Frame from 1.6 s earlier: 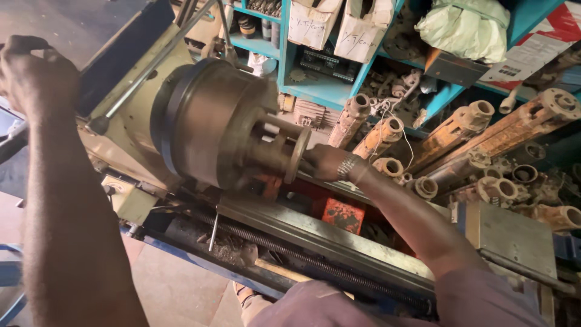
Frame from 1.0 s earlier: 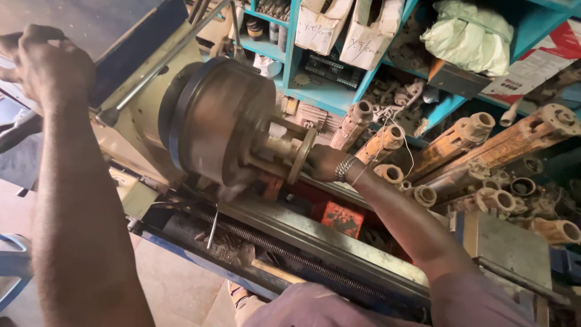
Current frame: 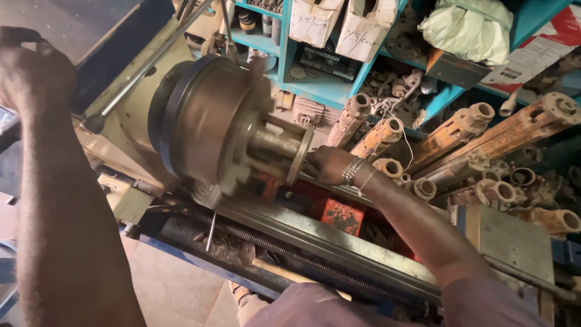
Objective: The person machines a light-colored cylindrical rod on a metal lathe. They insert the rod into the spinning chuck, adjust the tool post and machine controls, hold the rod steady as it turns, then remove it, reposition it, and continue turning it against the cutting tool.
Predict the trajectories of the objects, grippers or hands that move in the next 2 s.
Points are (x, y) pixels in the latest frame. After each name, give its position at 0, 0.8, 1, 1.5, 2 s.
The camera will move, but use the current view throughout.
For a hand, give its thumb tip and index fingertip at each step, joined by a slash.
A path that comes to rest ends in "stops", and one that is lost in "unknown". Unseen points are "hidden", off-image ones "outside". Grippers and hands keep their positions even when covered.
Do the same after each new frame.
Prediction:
left hand: (42, 34)/(30, 25) (44, 48)/(34, 38) (47, 52)/(37, 41) (46, 50)/(24, 35) (48, 49)/(14, 33)

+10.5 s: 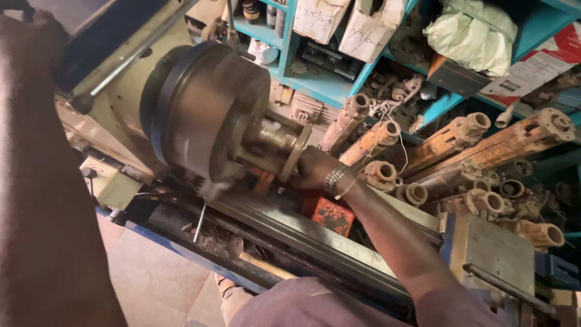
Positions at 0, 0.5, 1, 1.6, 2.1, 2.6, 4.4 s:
left hand: outside outside (54, 7)/(31, 17) (50, 15)/(18, 6) (49, 5)/(27, 5) (60, 24)/(46, 23) (49, 7)/(37, 13)

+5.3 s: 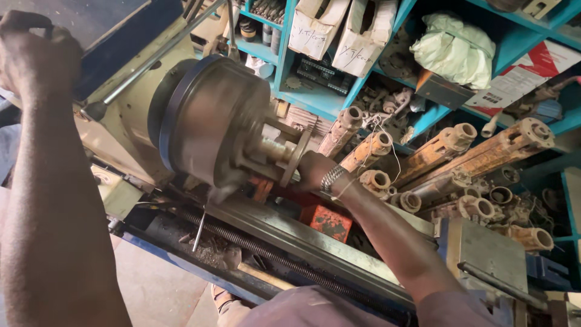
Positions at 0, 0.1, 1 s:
left hand: (58, 35)/(42, 28) (57, 33)/(43, 23) (66, 21)/(42, 11)

